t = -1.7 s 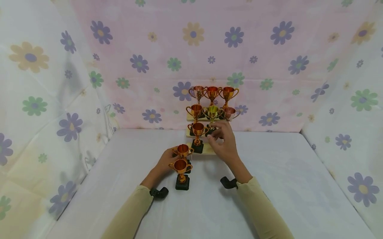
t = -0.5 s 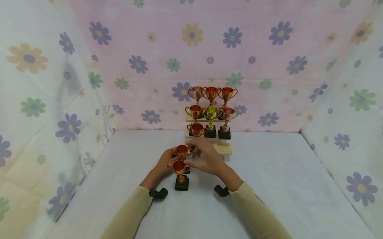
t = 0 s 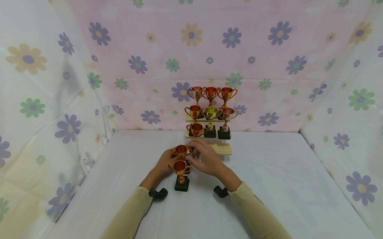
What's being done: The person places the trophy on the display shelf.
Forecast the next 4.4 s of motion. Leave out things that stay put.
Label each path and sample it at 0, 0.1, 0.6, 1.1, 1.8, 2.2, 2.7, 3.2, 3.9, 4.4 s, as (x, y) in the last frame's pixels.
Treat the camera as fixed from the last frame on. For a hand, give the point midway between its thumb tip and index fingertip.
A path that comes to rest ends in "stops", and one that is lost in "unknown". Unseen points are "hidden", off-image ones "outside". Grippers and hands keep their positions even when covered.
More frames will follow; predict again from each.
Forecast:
small bronze trophy with black base: (182, 157) (182, 157) (182, 156) (183, 157) (186, 156) (190, 153) (201, 146) (211, 140) (214, 140) (214, 139)
right hand: (182, 153) (182, 153) (182, 153) (180, 153) (182, 150) (187, 145) (198, 138) (209, 131) stops

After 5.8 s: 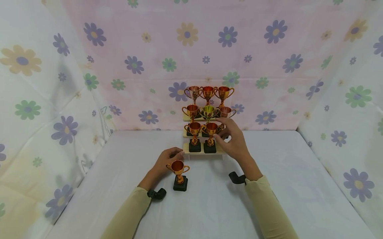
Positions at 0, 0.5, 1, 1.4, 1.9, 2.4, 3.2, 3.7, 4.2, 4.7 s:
small bronze trophy with black base: (179, 175) (179, 175) (179, 175) (179, 175) (179, 175) (179, 175) (181, 174) (188, 169) (197, 164) (202, 158)
right hand: (210, 127) (206, 130) (192, 143) (186, 151) (183, 156) (176, 166) (174, 167) (181, 162) (191, 155) (198, 150)

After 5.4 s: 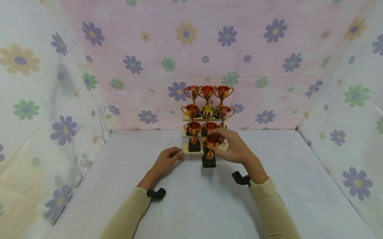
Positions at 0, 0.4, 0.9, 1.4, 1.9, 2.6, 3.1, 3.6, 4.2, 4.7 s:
small bronze trophy with black base: (211, 149) (214, 146) (218, 142) (226, 139) (228, 136) stops
right hand: (206, 141) (209, 137) (216, 134) (224, 130) stops

